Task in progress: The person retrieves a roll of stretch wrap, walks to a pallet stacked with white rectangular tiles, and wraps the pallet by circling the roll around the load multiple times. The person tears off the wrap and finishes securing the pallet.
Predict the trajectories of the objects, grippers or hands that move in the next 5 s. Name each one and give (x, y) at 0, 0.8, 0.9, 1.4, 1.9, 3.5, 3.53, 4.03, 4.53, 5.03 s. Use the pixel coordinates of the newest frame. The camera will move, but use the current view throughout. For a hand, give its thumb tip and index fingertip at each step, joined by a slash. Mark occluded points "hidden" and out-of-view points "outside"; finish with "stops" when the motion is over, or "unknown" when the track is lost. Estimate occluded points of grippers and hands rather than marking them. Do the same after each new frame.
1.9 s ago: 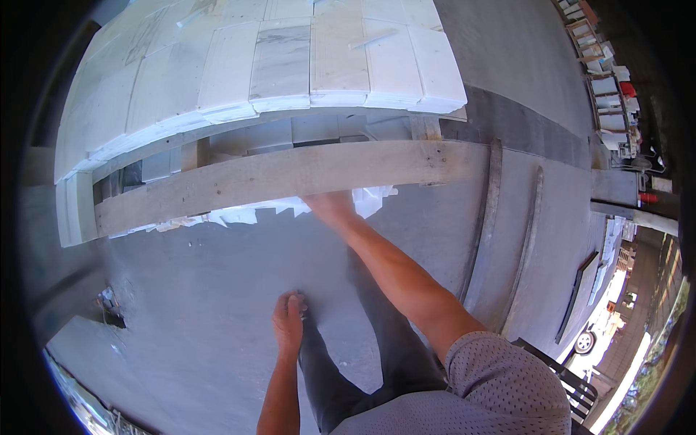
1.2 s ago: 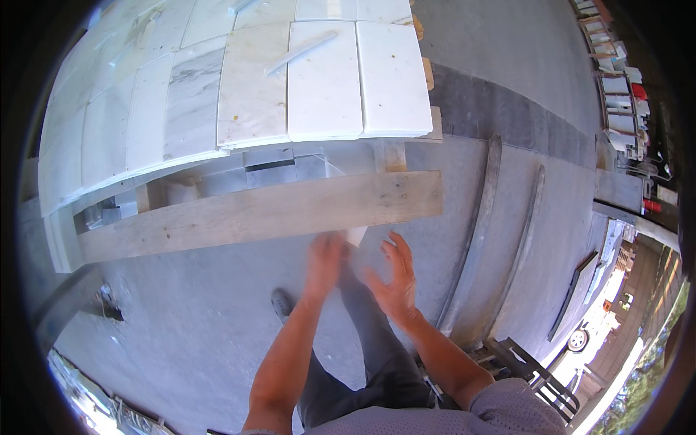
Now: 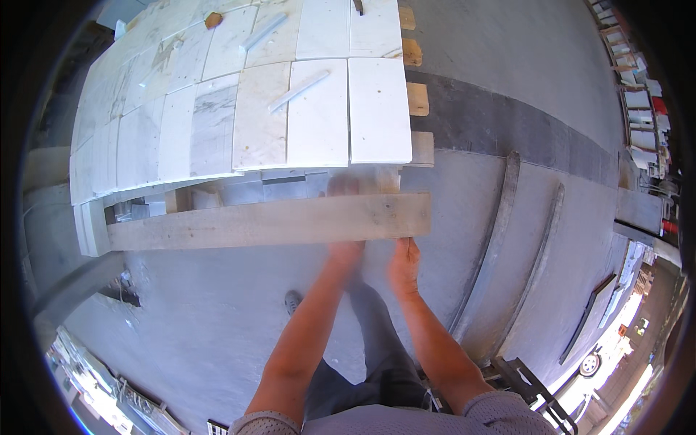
left hand: (369, 208)/(355, 182) (267, 287)/(266, 280) (243, 220)/(243, 216) (237, 51)/(236, 52) (162, 84)/(159, 83) (306, 107)/(296, 97) (303, 103)/(294, 94) (203, 200)/(199, 190) (251, 289)/(245, 279) (290, 300)/(280, 293)
right hand: (403, 232)/(395, 224) (413, 306)/(411, 307) (411, 306)/(408, 306) (373, 343)/(372, 340) (378, 334)/(376, 330) (356, 368)/(353, 363) (354, 370)/(351, 364) (328, 382)/(322, 384) (391, 367)/(389, 370) (409, 381)/(402, 376)

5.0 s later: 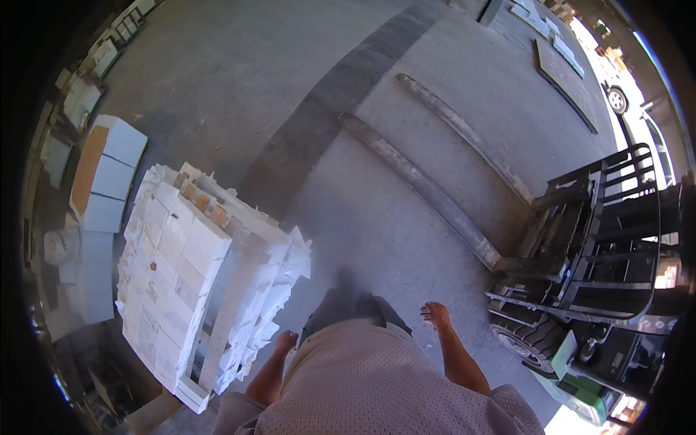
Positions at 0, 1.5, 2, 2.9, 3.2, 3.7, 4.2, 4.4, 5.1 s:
left hand: (298, 332)/(295, 335) (456, 120)/(451, 123) (523, 102)/(520, 104) (555, 93)/(552, 94) (579, 101)/(576, 101) (591, 120)/(589, 119) (611, 128)/(610, 129) (611, 129)/(610, 129) (615, 121)/(614, 121)
right hand: (428, 305)/(425, 307) (510, 209)/(506, 213) (535, 182)/(532, 183) (578, 154)/(576, 154) (580, 163)/(578, 163) (617, 159)/(615, 160) (607, 172)/(605, 173) (610, 170)/(609, 172) (626, 152)/(625, 153)

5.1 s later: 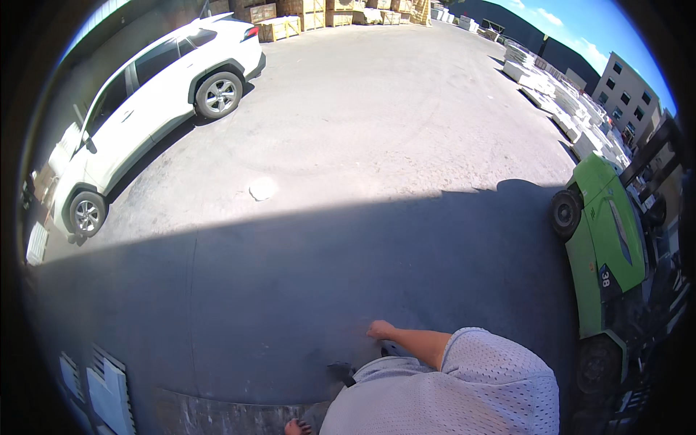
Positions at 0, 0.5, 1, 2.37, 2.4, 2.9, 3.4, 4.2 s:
left hand: (295, 417)/(298, 417) (240, 391)/(246, 393) (177, 373)/(182, 375) (73, 324)/(75, 325) (72, 323)/(74, 324) (72, 321)/(74, 323) (53, 308)/(54, 309) (39, 265)/(42, 265)
right hand: (368, 336)/(373, 337) (282, 290)/(287, 293) (136, 265)/(141, 266) (101, 280)/(103, 279) (101, 280)/(103, 279) (63, 268)/(65, 269) (71, 278)/(72, 280) (32, 251)/(33, 252)

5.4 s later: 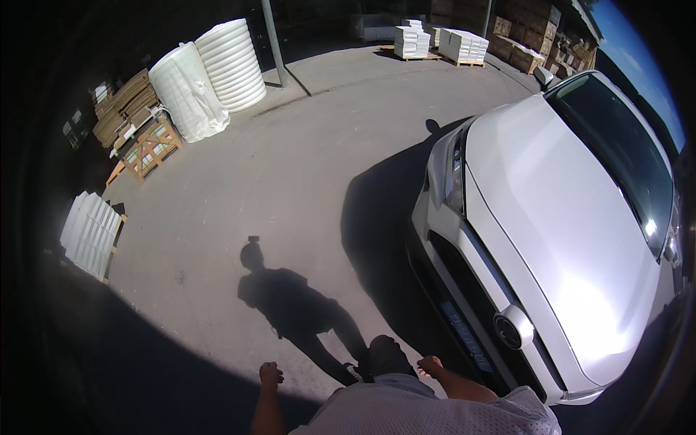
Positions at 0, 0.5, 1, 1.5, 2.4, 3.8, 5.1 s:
left hand: (276, 364)/(278, 367) (273, 280)/(274, 285) (263, 172)/(263, 176) (284, 124)/(284, 127) (301, 73)/(302, 75) (307, 49)/(308, 50) (285, 44)/(286, 45)
right hand: (417, 364)/(417, 369) (371, 240)/(373, 245) (344, 173)/(345, 176) (349, 125)/(349, 126) (347, 86)/(347, 86) (334, 36)/(334, 37) (298, 30)/(299, 31)

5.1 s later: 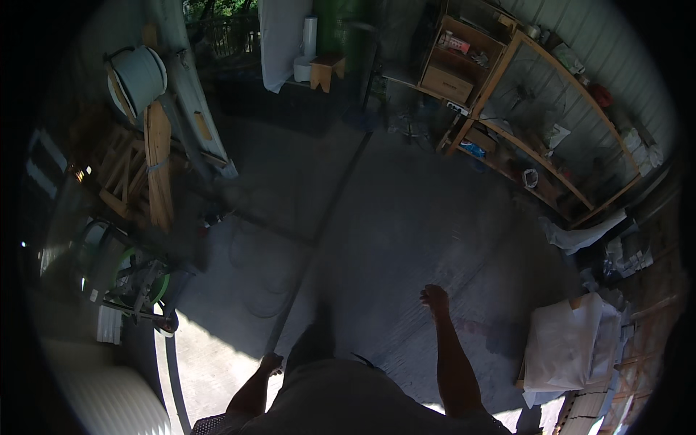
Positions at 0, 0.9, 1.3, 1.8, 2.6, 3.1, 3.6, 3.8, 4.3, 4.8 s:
stretch wrap roll with blue ends: (310, 38) (310, 38) (310, 38) (308, 40) (334, 10) (427, 122) (420, 212) (403, 265) (457, 417) outside
left hand: (283, 358)/(282, 364) (305, 95)/(303, 98) (314, 24)/(309, 21) (314, 26)/(308, 26) outside (416, 97)/(419, 94) (439, 152)/(447, 153) (449, 194)/(453, 199) (475, 376)/(467, 380) outside
right hand: (424, 290)/(423, 294) (411, 134)/(409, 138) (379, 170)/(376, 174) (371, 145)/(368, 151) (369, 128)/(368, 132) (413, 147)/(404, 144) (413, 213)/(418, 230) (399, 258)/(397, 280) (470, 377)/(452, 411) outside

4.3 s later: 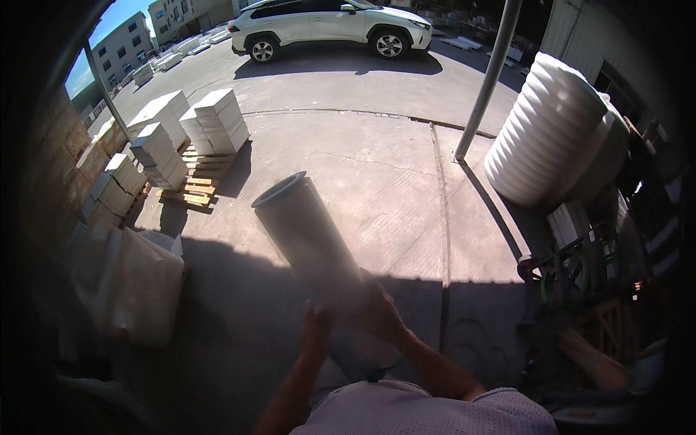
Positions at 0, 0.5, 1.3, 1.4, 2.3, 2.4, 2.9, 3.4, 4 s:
stretch wrap roll with blue ends: (321, 261) (307, 215) (370, 108) (372, 104) (413, 57) (416, 54) (432, 46) (445, 47) (451, 42)
left hand: (317, 312)/(326, 307) (321, 212)/(334, 213) (378, 99)/(384, 103) (380, 94)/(386, 98) (425, 46)/(431, 51) (426, 44)/(431, 49) (441, 40)/(444, 44) (451, 41)/(453, 47) (462, 40)/(463, 43)
right hand: (347, 315)/(363, 277) (334, 192)/(352, 179) (384, 87)/(384, 90) (387, 82)/(386, 85) (441, 47)/(439, 47) (446, 45)/(445, 45) (461, 44)/(460, 44) stops

